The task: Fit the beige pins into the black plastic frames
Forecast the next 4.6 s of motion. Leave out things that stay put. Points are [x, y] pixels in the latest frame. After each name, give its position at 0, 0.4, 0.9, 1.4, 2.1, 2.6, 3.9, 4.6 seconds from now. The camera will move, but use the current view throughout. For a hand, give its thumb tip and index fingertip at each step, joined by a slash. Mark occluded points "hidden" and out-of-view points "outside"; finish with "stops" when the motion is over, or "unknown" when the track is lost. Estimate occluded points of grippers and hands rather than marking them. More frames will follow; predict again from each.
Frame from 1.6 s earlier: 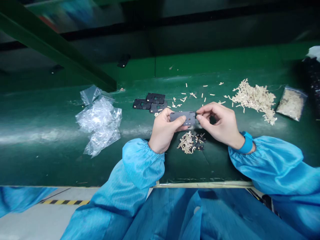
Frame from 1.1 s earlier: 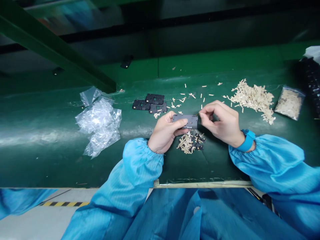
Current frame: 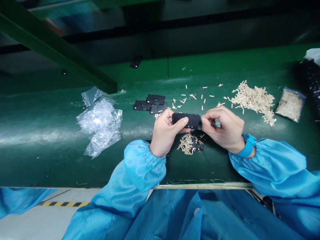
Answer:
black plastic frame: [186, 121] [187, 121] [183, 117] [184, 116] [223, 47] stops
black plastic frame: [136, 61] [136, 61] [136, 61] [136, 61] [136, 61] [161, 55] [171, 121] [170, 120]
left hand: [190, 118]/[176, 122] [191, 118]/[178, 121] [187, 115]/[177, 118] [187, 115]/[177, 120] [170, 81]/[172, 83] [159, 66]/[156, 61] [188, 121]/[185, 112] [184, 118]/[182, 110]
right hand: [203, 119]/[204, 122] [202, 120]/[202, 122] [198, 126]/[197, 120] [197, 125]/[195, 117] [198, 110]/[195, 109] [196, 117]/[197, 118] [192, 123]/[195, 123] [193, 122]/[194, 123]

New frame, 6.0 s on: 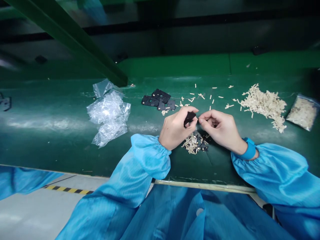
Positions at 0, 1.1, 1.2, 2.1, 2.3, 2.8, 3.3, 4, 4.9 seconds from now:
left hand: [194, 121]/[197, 112] [192, 120]/[195, 111] [190, 119]/[193, 108] [195, 118]/[194, 109] [194, 119]/[194, 109] [186, 109]/[190, 106] [187, 110]/[188, 107] [190, 113]/[190, 109] [191, 112]/[193, 107]
right hand: [200, 121]/[199, 121] [206, 116]/[206, 117] [212, 109]/[212, 112] [201, 118]/[204, 120] [202, 117]/[203, 119] [203, 120]/[207, 120] [200, 129]/[204, 128] [199, 130]/[203, 131] [200, 131]/[201, 130]

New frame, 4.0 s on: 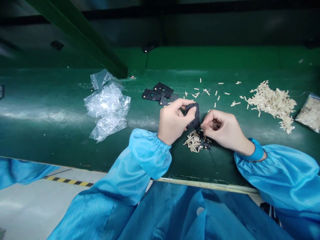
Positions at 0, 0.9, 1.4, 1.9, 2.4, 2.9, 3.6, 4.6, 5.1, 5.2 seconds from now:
black plastic frame: [193, 116] [194, 115] [191, 112] [193, 114] [195, 114] [196, 114] [195, 114] [194, 108] [197, 110] [198, 110]
left hand: [194, 109]/[195, 104] [195, 108]/[198, 103] [191, 104]/[190, 98] [194, 105]/[193, 100] [196, 105]/[195, 101] [197, 104]/[195, 101] [198, 105]/[196, 101] [190, 102]/[183, 99] [193, 104]/[184, 102] [194, 103]/[184, 103]
right hand: [202, 128]/[206, 129] [204, 128]/[205, 128] [199, 122]/[208, 124] [205, 119]/[209, 121] [203, 122]/[208, 124] [204, 121]/[209, 125] [206, 121]/[207, 125] [215, 107]/[214, 115] [214, 112]/[218, 119] [215, 112]/[219, 119]

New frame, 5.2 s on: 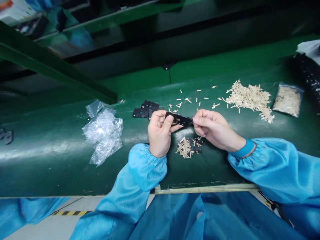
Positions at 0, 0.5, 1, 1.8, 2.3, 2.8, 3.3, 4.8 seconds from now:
black plastic frame: [178, 120] [179, 120] [175, 118] [180, 123] [177, 123] [176, 120] [175, 121] [158, 74]
left hand: [173, 115]/[167, 115] [172, 115]/[166, 116] [170, 113]/[166, 115] [178, 116]/[172, 117] [177, 116]/[174, 118] [175, 115]/[172, 118] [174, 116]/[169, 120] [151, 109]/[151, 99]
right hand: [193, 119]/[199, 124] [191, 121]/[198, 126] [190, 124]/[196, 128] [191, 120]/[195, 124] [189, 127]/[190, 126] [186, 132]/[185, 113] [188, 133]/[194, 115] [191, 111]/[187, 107]

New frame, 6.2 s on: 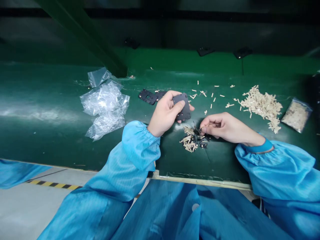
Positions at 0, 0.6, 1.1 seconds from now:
black plastic frame: [182, 107] [190, 126] [190, 119]
left hand: [187, 101]/[184, 99] [196, 136]/[197, 127] [198, 128]/[198, 120]
right hand: [201, 130]/[201, 132] [207, 127]/[206, 127] [205, 128]/[205, 128]

